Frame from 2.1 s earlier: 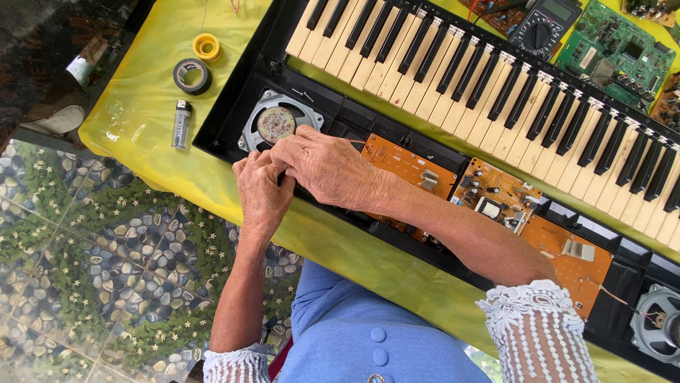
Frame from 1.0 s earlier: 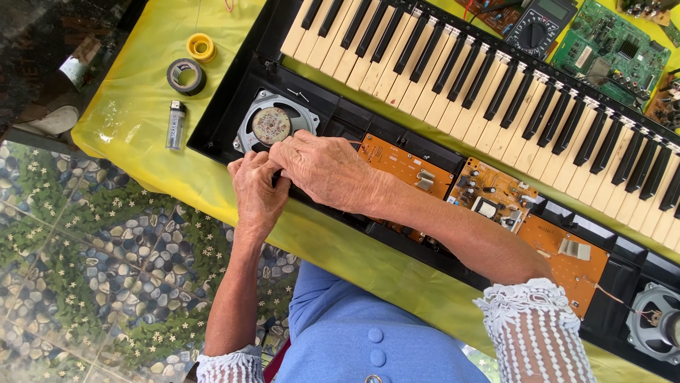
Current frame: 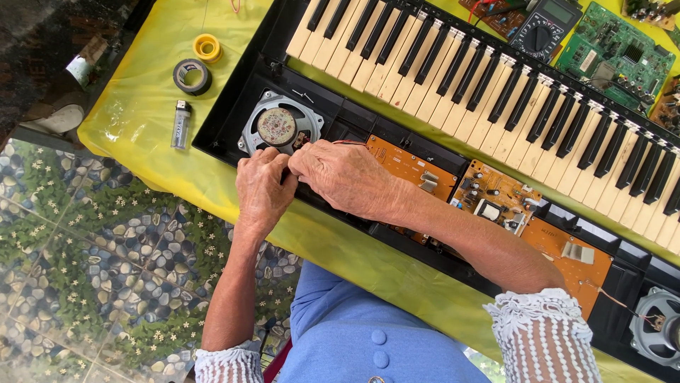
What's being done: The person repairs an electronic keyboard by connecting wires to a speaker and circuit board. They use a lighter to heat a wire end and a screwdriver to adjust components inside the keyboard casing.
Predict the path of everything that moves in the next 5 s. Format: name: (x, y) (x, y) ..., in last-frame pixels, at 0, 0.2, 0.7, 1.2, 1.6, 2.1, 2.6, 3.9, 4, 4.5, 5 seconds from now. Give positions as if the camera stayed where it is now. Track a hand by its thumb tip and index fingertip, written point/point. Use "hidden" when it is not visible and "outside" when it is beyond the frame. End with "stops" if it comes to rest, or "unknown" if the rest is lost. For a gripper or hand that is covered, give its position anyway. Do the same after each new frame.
right hand: (295, 171)/(305, 169) (295, 171)/(305, 169) (297, 175)/(302, 170) (295, 174)/(306, 171) (298, 171)/(308, 170) (302, 173)/(311, 175) (305, 169)/(313, 171) (297, 170)/(305, 164) (295, 168)/(303, 163) (291, 167)/(296, 157) (276, 171)/(273, 155)

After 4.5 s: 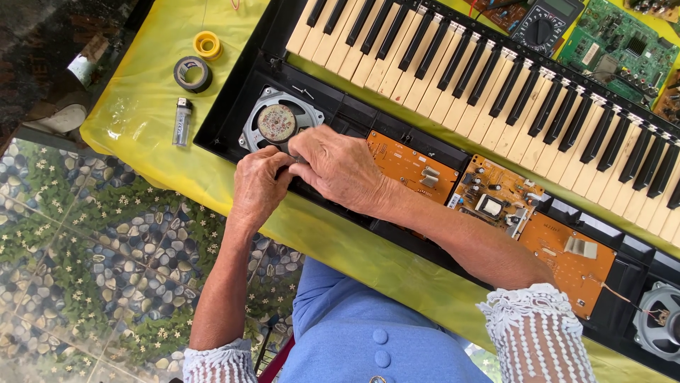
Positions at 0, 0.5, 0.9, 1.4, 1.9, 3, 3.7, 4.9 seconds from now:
clear tester screwdriver with brass cap: hidden hidden hidden hidden hidden (273, 156) (301, 148) (496, 154)
left hand: (295, 172)/(292, 170) (291, 172)/(287, 169) (284, 173)/(287, 173) (283, 175)/(283, 176) (278, 173)/(278, 175) (285, 167)/(287, 167) (298, 163)/(299, 159) (303, 163)/(303, 154)
right hand: (291, 163)/(296, 153) (276, 168)/(273, 151) (272, 167)/(268, 155) (266, 167)/(271, 150) (263, 167)/(259, 150) (264, 167)/(264, 150) (284, 164)/(285, 146) (437, 153)/(441, 157)

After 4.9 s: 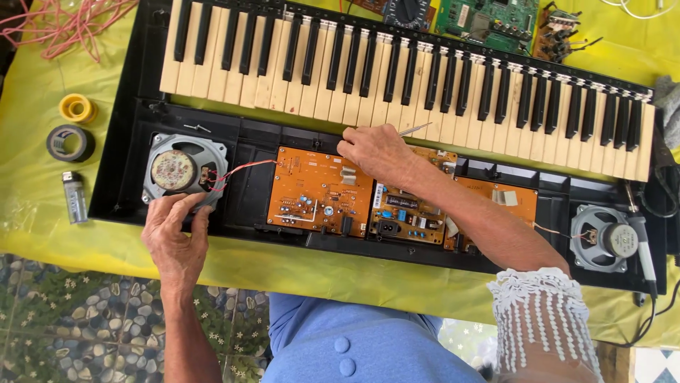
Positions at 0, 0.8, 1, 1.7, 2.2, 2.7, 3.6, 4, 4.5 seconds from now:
clear tester screwdriver with brass cap: (402, 134) (402, 134) (403, 132) (293, 181) (266, 195) (232, 130) (225, 129) (218, 122) (218, 139)
left hand: (207, 203)/(203, 195) (199, 199)/(196, 194) (198, 199)/(195, 194) (277, 189)/(281, 176) (263, 206)/(262, 205) (173, 193)/(172, 183) (193, 195)/(193, 188) (196, 184)/(199, 178) (202, 183)/(204, 177)
right hand: (349, 149)/(353, 151) (350, 146)/(349, 147) (349, 148)/(349, 146) (270, 182)/(262, 182) (244, 203)/(243, 205) (225, 147)/(224, 146) (224, 143)/(221, 144) (230, 133)/(228, 135) (223, 144)/(225, 145)

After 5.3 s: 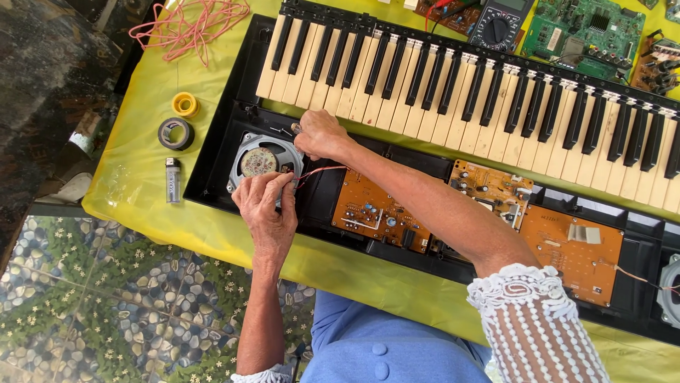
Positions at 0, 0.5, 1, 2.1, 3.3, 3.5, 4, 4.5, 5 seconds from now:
clear tester screwdriver with brass cap: (297, 129) (300, 127) (304, 128) (306, 137) (310, 140) (312, 136) hidden hidden hidden
left hand: (290, 181)/(293, 177) (285, 178)/(286, 176) (287, 170)/(287, 169) (290, 156)/(292, 153) (297, 156)/(294, 153) stops
right hand: (304, 148)/(307, 153) (304, 149)/(307, 150) (306, 150)/(309, 150) (294, 149)/(290, 139) (297, 151)/(294, 142) (298, 147)/(296, 134) (296, 141)/(295, 134) (290, 139)/(292, 127) (281, 141)/(284, 127)

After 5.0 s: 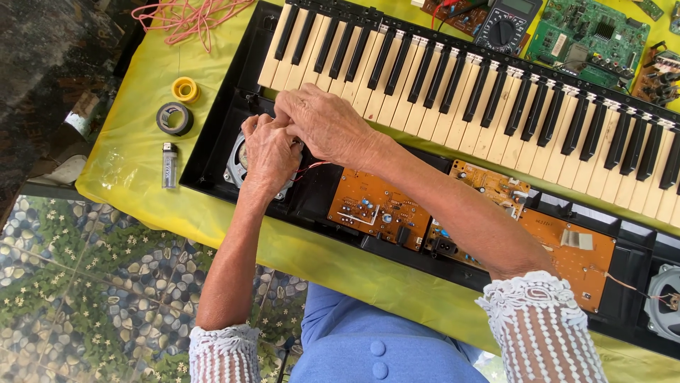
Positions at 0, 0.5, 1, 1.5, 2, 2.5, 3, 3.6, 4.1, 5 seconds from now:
clear tester screwdriver with brass cap: hidden hidden hidden hidden hidden (288, 110) (263, 107) (360, 89) (387, 166) (600, 225)
left hand: (298, 149)/(295, 144) (300, 145)/(296, 147) (298, 137)/(291, 145) (301, 132)/(290, 137) (277, 134)/(275, 141) (316, 174)/(312, 163) (318, 181)/(315, 184) (334, 216)/(322, 186) (337, 210)/(324, 187) (327, 179)/(325, 176)
right hand: (283, 129)/(287, 116) (273, 123)/(283, 107) (265, 123)/(276, 113) (266, 124)/(281, 106) (264, 130)/(267, 119) (270, 124)/(270, 106) (245, 118)/(259, 103) (353, 102)/(349, 99) (343, 173)/(345, 171) (536, 158)/(544, 154)

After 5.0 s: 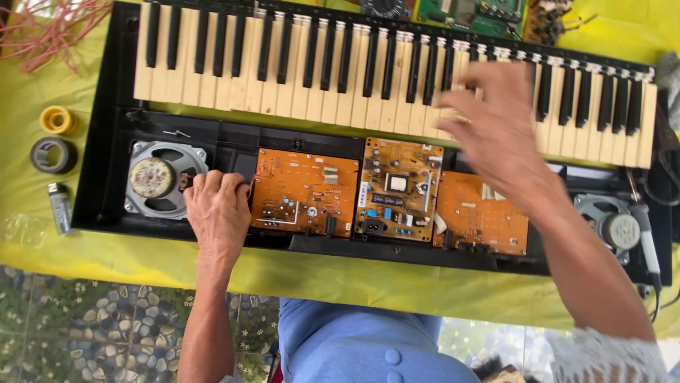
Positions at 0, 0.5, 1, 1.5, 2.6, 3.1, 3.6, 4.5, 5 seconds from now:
clear tester screwdriver with brass cap: (487, 177) (643, 193) (604, 239) (542, 283) (454, 205) stops
short red speaker wire: (252, 185) (252, 185) (252, 185) (252, 185) (250, 166) (236, 160) (229, 157) (212, 167) (210, 162)
left hand: (241, 183)/(237, 180) (234, 182)/(230, 172) (251, 186)/(244, 180) (241, 185)/(241, 181) (246, 170)/(241, 175) (222, 156)/(223, 158) (208, 173)/(202, 174) (204, 172)/(203, 174) (200, 167)/(199, 168)
right hand: (431, 123)/(437, 118) (658, 204)/(664, 198) (610, 250)/(617, 251) (542, 288)/(557, 293) (351, 183)/(354, 180) (257, 161)/(264, 161) (260, 162)/(264, 162) (220, 163)/(228, 160) (224, 164)/(232, 163)

